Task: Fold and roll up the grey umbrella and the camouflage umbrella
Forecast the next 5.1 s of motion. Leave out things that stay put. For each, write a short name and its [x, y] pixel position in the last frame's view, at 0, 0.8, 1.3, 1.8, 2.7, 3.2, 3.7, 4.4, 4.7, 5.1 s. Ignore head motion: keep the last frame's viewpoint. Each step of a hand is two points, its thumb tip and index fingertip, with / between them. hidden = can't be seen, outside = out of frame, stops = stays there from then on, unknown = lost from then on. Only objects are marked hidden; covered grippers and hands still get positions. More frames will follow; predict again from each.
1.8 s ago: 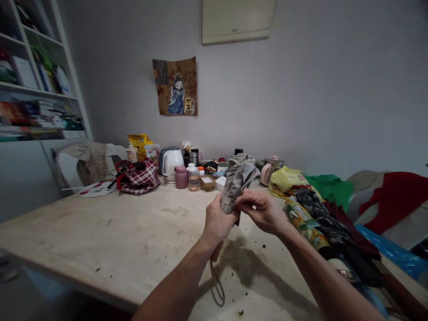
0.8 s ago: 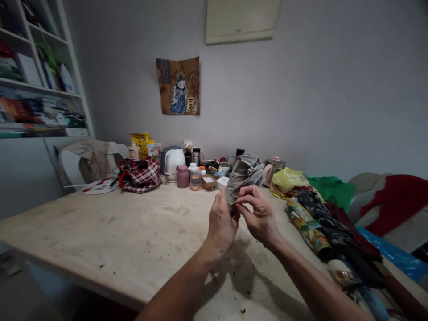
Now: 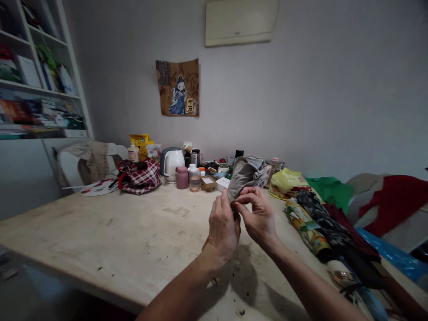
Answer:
grey umbrella with wooden handle: [241, 184] [249, 193] [252, 210] [252, 212] [274, 216] [279, 236] [268, 213] [297, 215] [283, 223] [283, 223]
left hand: [232, 207]/[227, 189] [246, 210]/[241, 195] [238, 203]/[244, 203] [237, 207]/[243, 211] [268, 238]/[261, 247] [264, 241]/[265, 252] [274, 245]/[267, 233] [245, 224]/[244, 219] [236, 220]/[236, 217] [231, 219]/[233, 220]
right hand: [237, 201]/[237, 205] [251, 188]/[244, 190] [261, 188]/[237, 195] [258, 188]/[237, 192] unknown

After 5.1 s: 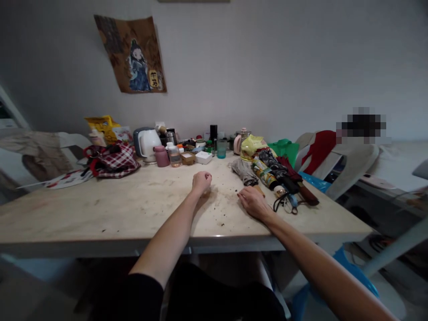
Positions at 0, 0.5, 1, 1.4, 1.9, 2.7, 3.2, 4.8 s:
camouflage umbrella: [276, 169] [276, 169] [276, 169] [274, 167] [250, 164] [208, 158] [209, 157] [161, 95]
left hand: [210, 177]/[211, 178] [209, 177]/[210, 178] [215, 181]/[217, 183] [228, 183]/[231, 185] [234, 188]/[238, 190] [211, 161]/[206, 179] [226, 172]/[232, 182] [162, 160]/[168, 166]
right hand: [239, 195]/[240, 200] [246, 187]/[249, 195] [245, 187]/[247, 195] [282, 179]/[287, 178] unknown

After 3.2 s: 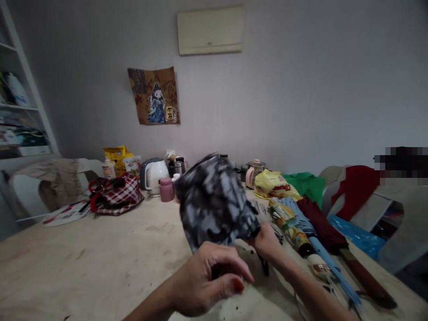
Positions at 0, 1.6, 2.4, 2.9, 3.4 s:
camouflage umbrella: [217, 203] [165, 142] [81, 151] [76, 139] [97, 102]
left hand: [245, 287]/[253, 287] [156, 224]/[163, 228] [127, 203]/[134, 191] [125, 169]/[132, 175] [94, 145]/[107, 148]
right hand: [241, 232]/[249, 236] [205, 170]/[208, 171] [147, 224]/[150, 210] [109, 221]/[129, 195] [82, 215]/[103, 197]

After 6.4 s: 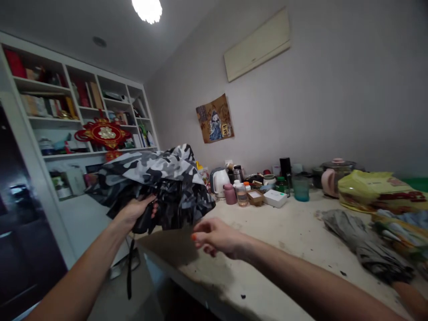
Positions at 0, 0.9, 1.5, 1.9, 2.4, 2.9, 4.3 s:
camouflage umbrella: [155, 183] [200, 221] stops
yellow and teal patterned umbrella: [405, 237] [405, 237] [405, 237] [405, 237] [378, 226] hidden [242, 182]
left hand: [160, 198]/[156, 202] [216, 238]/[215, 243] [299, 264]/[300, 267] [303, 263]/[307, 270] [294, 254]/[298, 260] [295, 233]/[292, 225] unknown
right hand: [190, 238]/[194, 237] [401, 259]/[409, 260] [398, 290]/[392, 261] [390, 281]/[389, 260] outside unknown

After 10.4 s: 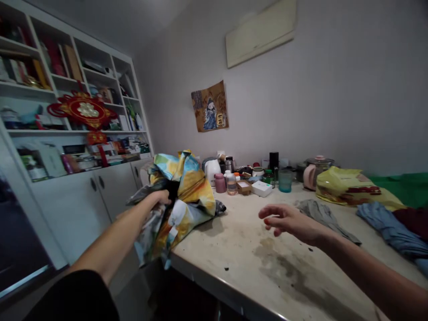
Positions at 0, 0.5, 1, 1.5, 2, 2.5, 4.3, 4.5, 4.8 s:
light blue umbrella: [396, 232] [396, 232] [401, 236] [372, 215] [256, 194] [275, 174] [277, 137] [286, 131] [285, 139]
left hand: [177, 190]/[174, 194] [216, 225]/[214, 225] [280, 238]/[282, 242] [274, 229]/[275, 235] [250, 193]/[249, 203] [240, 190]/[246, 188] [278, 161]/[288, 171] [278, 157]/[280, 164] [279, 158]/[279, 163]
right hand: [263, 222]/[260, 219] [384, 243]/[387, 243] outside [373, 238]/[377, 237] [273, 229]/[277, 227] [289, 210]/[296, 215] [294, 175]/[287, 177] [277, 182]/[279, 184] [274, 181]/[275, 178]

